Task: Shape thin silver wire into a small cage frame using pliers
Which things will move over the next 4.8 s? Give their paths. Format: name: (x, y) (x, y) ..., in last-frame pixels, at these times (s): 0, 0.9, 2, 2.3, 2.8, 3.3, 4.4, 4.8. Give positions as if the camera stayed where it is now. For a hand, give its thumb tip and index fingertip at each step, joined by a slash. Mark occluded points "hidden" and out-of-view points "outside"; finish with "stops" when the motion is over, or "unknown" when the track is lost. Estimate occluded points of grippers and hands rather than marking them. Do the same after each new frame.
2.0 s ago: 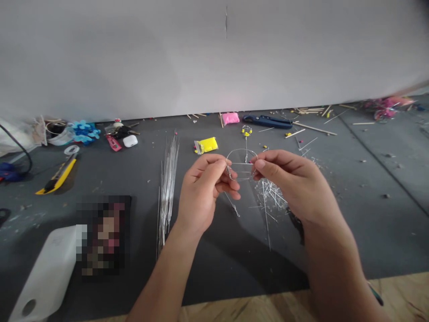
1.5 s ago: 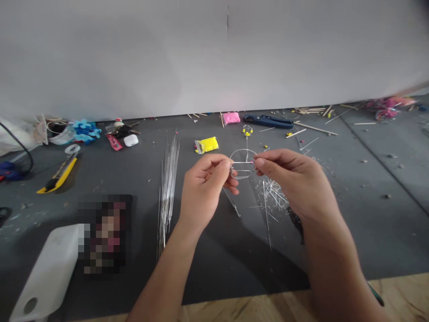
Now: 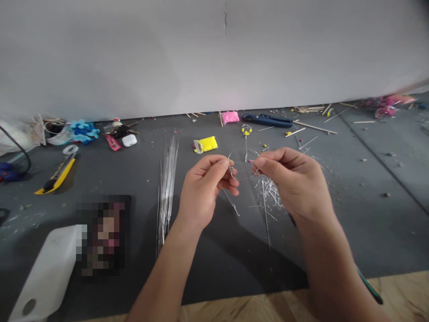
left hand: (228, 160)/(233, 165) (227, 160)/(233, 163) (227, 163)/(232, 166) (227, 161)/(233, 165) (228, 161)/(233, 165) (226, 160)/(231, 165) (232, 168)/(231, 155) (234, 165)/(234, 159)
right hand: (257, 161)/(260, 163) (253, 157)/(251, 158) (251, 161)/(245, 166) (251, 162)/(244, 167) (252, 160)/(246, 165) (250, 159)/(245, 163) (259, 154)/(253, 158) (256, 156)/(251, 161)

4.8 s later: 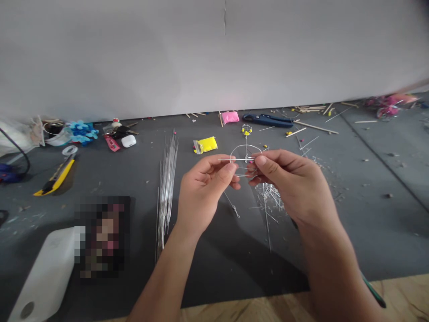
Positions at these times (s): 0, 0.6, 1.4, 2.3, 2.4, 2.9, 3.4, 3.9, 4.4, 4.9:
small silver wire cage frame: (245, 161) (243, 163) (240, 164) (239, 170) (238, 169) (233, 174) (235, 174) (242, 190) (243, 169) (243, 162)
left hand: (234, 166)/(234, 161) (233, 163)/(234, 162) (231, 164)/(233, 165) (233, 173)/(237, 172) (231, 171)/(234, 170) (221, 165)/(223, 170) (223, 167)/(225, 171) (231, 174)/(231, 183) (229, 166)/(232, 165) (231, 166)/(230, 160)
right hand: (256, 157)/(251, 162) (251, 159)/(247, 163) (251, 158)/(247, 165) (244, 173)/(245, 175) (245, 173)/(245, 175) (242, 182)/(240, 185) (245, 184)/(242, 185) (251, 205)/(250, 212) (254, 172)/(254, 173) (252, 163)/(254, 160)

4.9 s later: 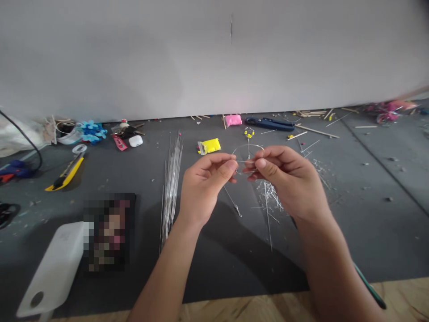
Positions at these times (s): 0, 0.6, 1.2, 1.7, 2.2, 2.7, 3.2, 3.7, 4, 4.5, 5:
small silver wire cage frame: (247, 160) (248, 161) (244, 158) (236, 160) (236, 160) (238, 161) (233, 163) stops
left hand: (235, 164)/(234, 158) (232, 164)/(237, 165) (230, 155)/(228, 159) (233, 157)/(224, 157) (231, 158)/(229, 157) (232, 159)/(234, 162) (231, 159)/(221, 162) (229, 160)/(218, 161) (226, 157)/(221, 157) (229, 160)/(227, 158) (229, 159)/(228, 159)
right hand: (256, 161)/(257, 159) (257, 161)/(258, 156) (252, 160)/(256, 156) (240, 168)/(243, 165) (242, 165)/(245, 163) (244, 165)/(247, 163) (238, 168)/(239, 169) (237, 168)/(236, 167) (229, 174)/(228, 165) (234, 170)/(238, 157) (232, 171)/(236, 168)

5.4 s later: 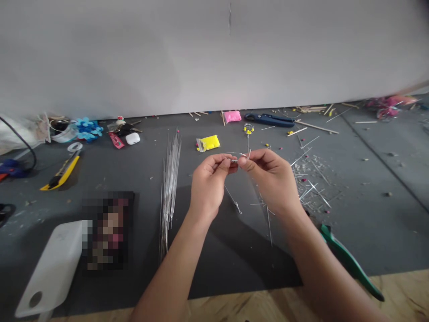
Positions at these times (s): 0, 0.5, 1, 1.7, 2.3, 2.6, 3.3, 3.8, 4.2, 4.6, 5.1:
small silver wire cage frame: (237, 160) (243, 160) (241, 159) (240, 158) (237, 161) (239, 161) (244, 160) (243, 160) (237, 163) (239, 171) (236, 171)
left hand: (231, 159)/(233, 158) (236, 165)/(238, 164) (234, 164)/(234, 160) (228, 162)/(230, 161) (236, 162)/(232, 162) (236, 164)/(234, 162) (240, 176)/(239, 153) (241, 171)/(235, 153) (235, 172)/(237, 158) (240, 176)/(245, 170) (234, 176)/(238, 171)
right hand: (238, 161)/(241, 162) (252, 154)/(252, 162) (250, 154)/(246, 160) (254, 156)/(252, 159) (251, 161)/(245, 156) (251, 163)/(247, 159) (257, 154)/(249, 153) (253, 157)/(252, 156) (242, 167)/(238, 163) (240, 173)/(242, 176) (238, 172)/(237, 178)

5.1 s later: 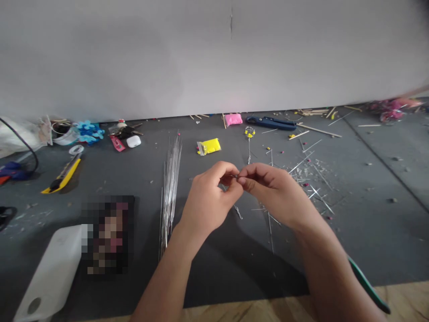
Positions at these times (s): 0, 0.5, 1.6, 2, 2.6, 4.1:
left hand: (235, 182)/(239, 177) (232, 179)/(237, 179) (242, 177)/(243, 166) (245, 177)/(244, 163) (246, 179)/(244, 172) (241, 171)/(243, 171)
right hand: (239, 179)/(238, 184) (238, 177)/(235, 182) (248, 169)/(247, 174) (248, 169)/(246, 173) (246, 177)/(246, 175) (244, 175)/(244, 178)

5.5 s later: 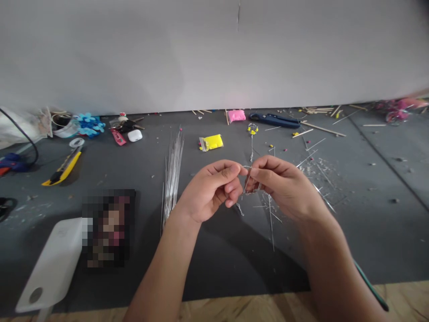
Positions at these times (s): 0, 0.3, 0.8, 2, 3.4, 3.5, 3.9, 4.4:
small silver wire cage frame: (249, 180) (247, 180) (250, 181) (250, 183) (239, 176) (239, 175) (241, 170) (242, 169)
left hand: (242, 166)/(244, 175) (242, 166)/(245, 176) (246, 168)/(250, 179) (253, 174)/(253, 168) (244, 181)/(242, 180) (245, 181)/(242, 180) (243, 176)/(244, 178) (242, 177)/(245, 178)
right hand: (250, 170)/(252, 178) (248, 174)/(249, 177) (253, 177)/(257, 180) (250, 174)/(256, 179) (243, 173)/(246, 177) (243, 173)/(246, 178) (244, 171)/(245, 176) (245, 170)/(243, 170)

